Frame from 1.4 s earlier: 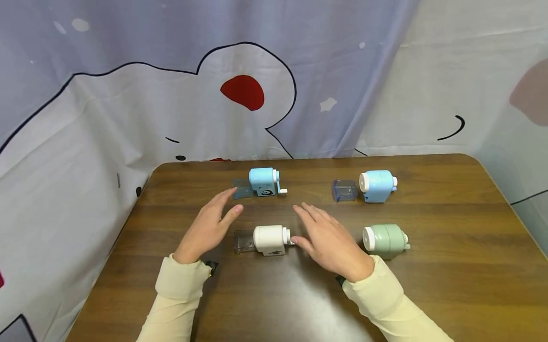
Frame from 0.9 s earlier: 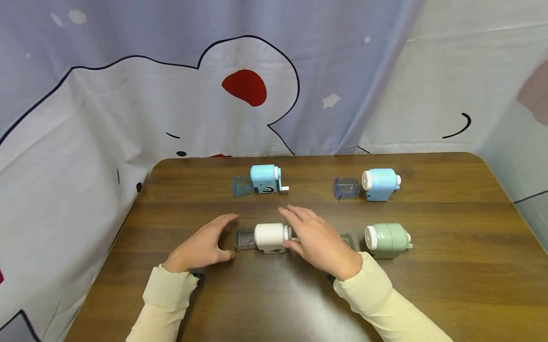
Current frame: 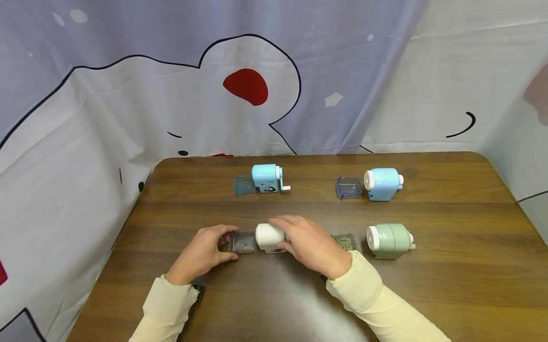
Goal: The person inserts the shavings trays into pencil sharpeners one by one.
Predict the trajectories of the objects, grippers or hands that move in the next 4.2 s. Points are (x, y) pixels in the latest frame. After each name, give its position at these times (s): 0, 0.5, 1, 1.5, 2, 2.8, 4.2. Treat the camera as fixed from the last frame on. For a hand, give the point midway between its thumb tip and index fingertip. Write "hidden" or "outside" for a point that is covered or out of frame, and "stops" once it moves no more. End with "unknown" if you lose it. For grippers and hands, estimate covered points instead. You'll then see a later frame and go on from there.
clear gray shavings tray: (242, 242) (247, 243) (252, 244) (254, 244) (256, 244) hidden hidden
left hand: (238, 242) (243, 242) (247, 243) (251, 242) (256, 241) (262, 242) (268, 234)

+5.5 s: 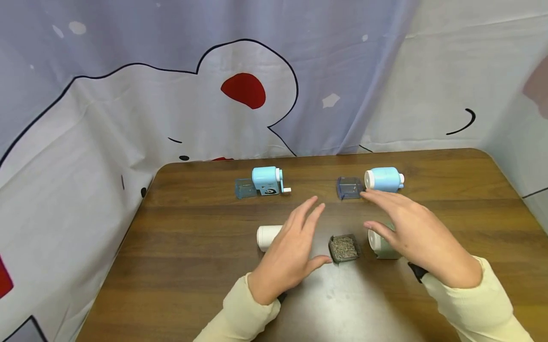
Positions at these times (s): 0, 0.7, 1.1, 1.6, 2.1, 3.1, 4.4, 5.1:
clear tray filled with shavings: (343, 248) (343, 248) (347, 247) (351, 246) (364, 248) (369, 248) hidden hidden
left hand: (323, 230) (334, 245) (334, 248) (339, 245) (352, 247) (360, 247) (370, 242) (372, 243)
right hand: (358, 208) (381, 233) stops

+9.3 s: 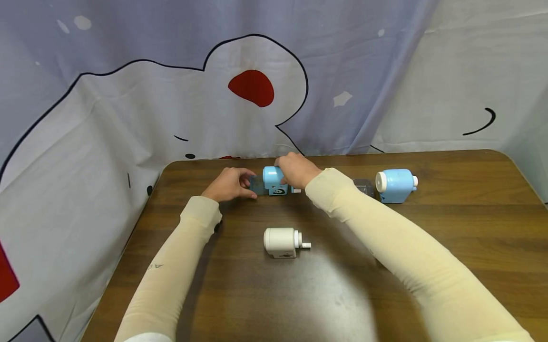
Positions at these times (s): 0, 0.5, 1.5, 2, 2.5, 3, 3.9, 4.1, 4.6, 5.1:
left hand: (254, 186) (259, 185) (261, 185) (263, 187) (265, 188) (265, 188) (267, 188) (267, 188) (268, 184) (280, 170)
right hand: (275, 176) (274, 176) (274, 176) (274, 177) (274, 177) (274, 177) (273, 178) (272, 178) (271, 175) (277, 161)

